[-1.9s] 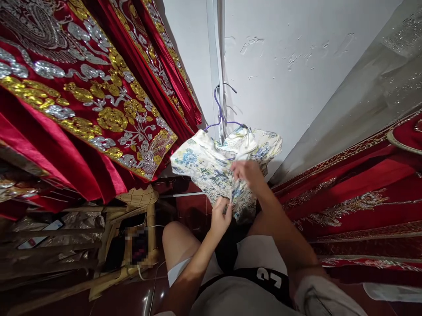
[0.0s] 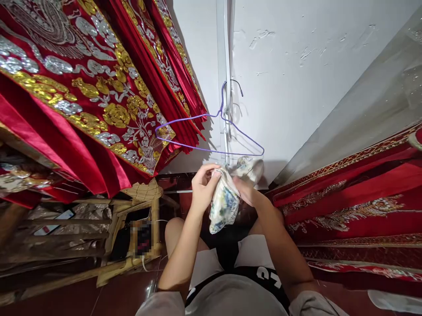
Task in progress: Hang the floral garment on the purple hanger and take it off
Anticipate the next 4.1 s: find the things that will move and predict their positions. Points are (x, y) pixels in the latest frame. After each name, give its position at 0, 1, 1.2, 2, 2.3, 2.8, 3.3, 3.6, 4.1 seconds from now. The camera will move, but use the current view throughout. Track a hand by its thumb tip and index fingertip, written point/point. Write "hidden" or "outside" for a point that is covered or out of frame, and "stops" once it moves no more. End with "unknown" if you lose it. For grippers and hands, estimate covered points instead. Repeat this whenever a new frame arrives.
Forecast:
white floral garment: (228, 193) (220, 185) (224, 175) (231, 174) (239, 157) (190, 222) (225, 166) (212, 163) (216, 171)
purple wire hanger: (216, 130) (216, 130) (216, 130) (224, 121) (218, 105) (185, 182) (253, 117) (230, 122) (235, 125)
left hand: (222, 174)/(220, 167) (193, 156)/(199, 152) (195, 147)/(203, 137) (190, 131)/(190, 126) (192, 125)/(190, 120) (211, 139)/(219, 146) unknown
right hand: (228, 178)/(217, 187) (236, 161)/(239, 163) (248, 158)/(243, 151) unknown

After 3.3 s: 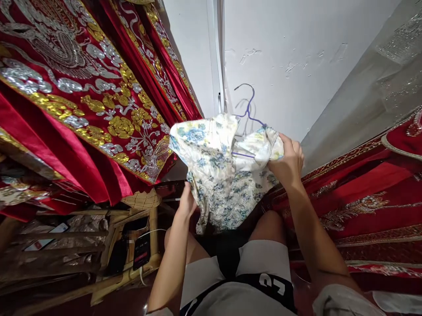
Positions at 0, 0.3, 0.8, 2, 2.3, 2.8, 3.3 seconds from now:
white floral garment: (223, 171) (210, 169) (214, 177) (223, 168) (232, 171) (235, 172) (226, 170)
purple wire hanger: (247, 125) (225, 130) (230, 133) stops
right hand: (266, 157)/(276, 135) (254, 160)/(259, 135) (232, 197)/(233, 202) (228, 202)/(230, 211) (238, 159)/(238, 167) (234, 153)/(235, 162) (230, 187)/(231, 194)

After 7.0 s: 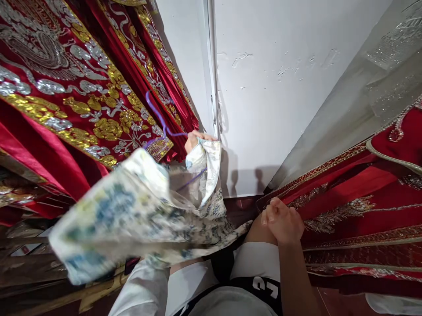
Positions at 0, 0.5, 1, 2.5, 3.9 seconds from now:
white floral garment: hidden hidden (206, 180) (211, 165) (212, 190)
right hand: (290, 205)/(270, 205) (243, 202)/(234, 207) (219, 205)/(222, 215) (218, 182)/(218, 189) (232, 155)/(226, 153)

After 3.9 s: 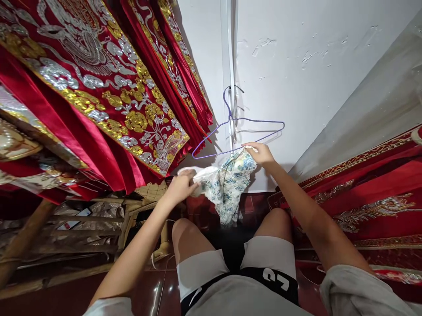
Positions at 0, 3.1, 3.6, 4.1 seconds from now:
white floral garment: (226, 183) (187, 213) (222, 163) (222, 173)
purple wire hanger: (234, 130) (200, 161) (238, 108) (239, 126)
left hand: (200, 182)/(199, 180) (230, 134)/(233, 142) (203, 170)/(201, 166) (226, 200)/(218, 188)
right hand: (247, 149)/(241, 147) (238, 182)/(235, 152) (258, 147)/(270, 120) (245, 187)/(244, 192)

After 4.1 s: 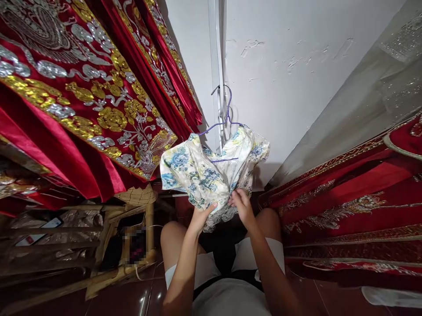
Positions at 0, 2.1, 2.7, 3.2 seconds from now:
white floral garment: (212, 176) (229, 171) (226, 205) (222, 188)
left hand: (216, 203)/(209, 191) (186, 176)/(186, 181) (229, 184)/(229, 176) (189, 193)/(187, 199)
right hand: (236, 190)/(234, 195) (235, 188)/(237, 198) (223, 195)/(220, 190) (232, 153)/(229, 154)

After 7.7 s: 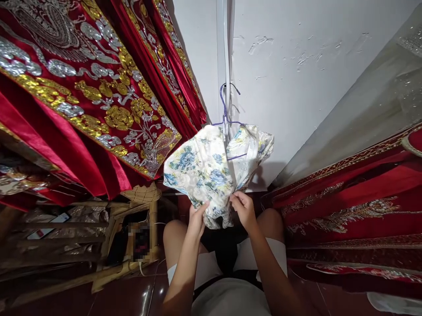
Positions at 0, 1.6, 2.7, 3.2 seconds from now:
white floral garment: (216, 174) (224, 167) (225, 196) (220, 189)
right hand: (230, 196)/(231, 202) (225, 184)/(230, 192) (218, 179)/(220, 177) (230, 151)/(225, 144)

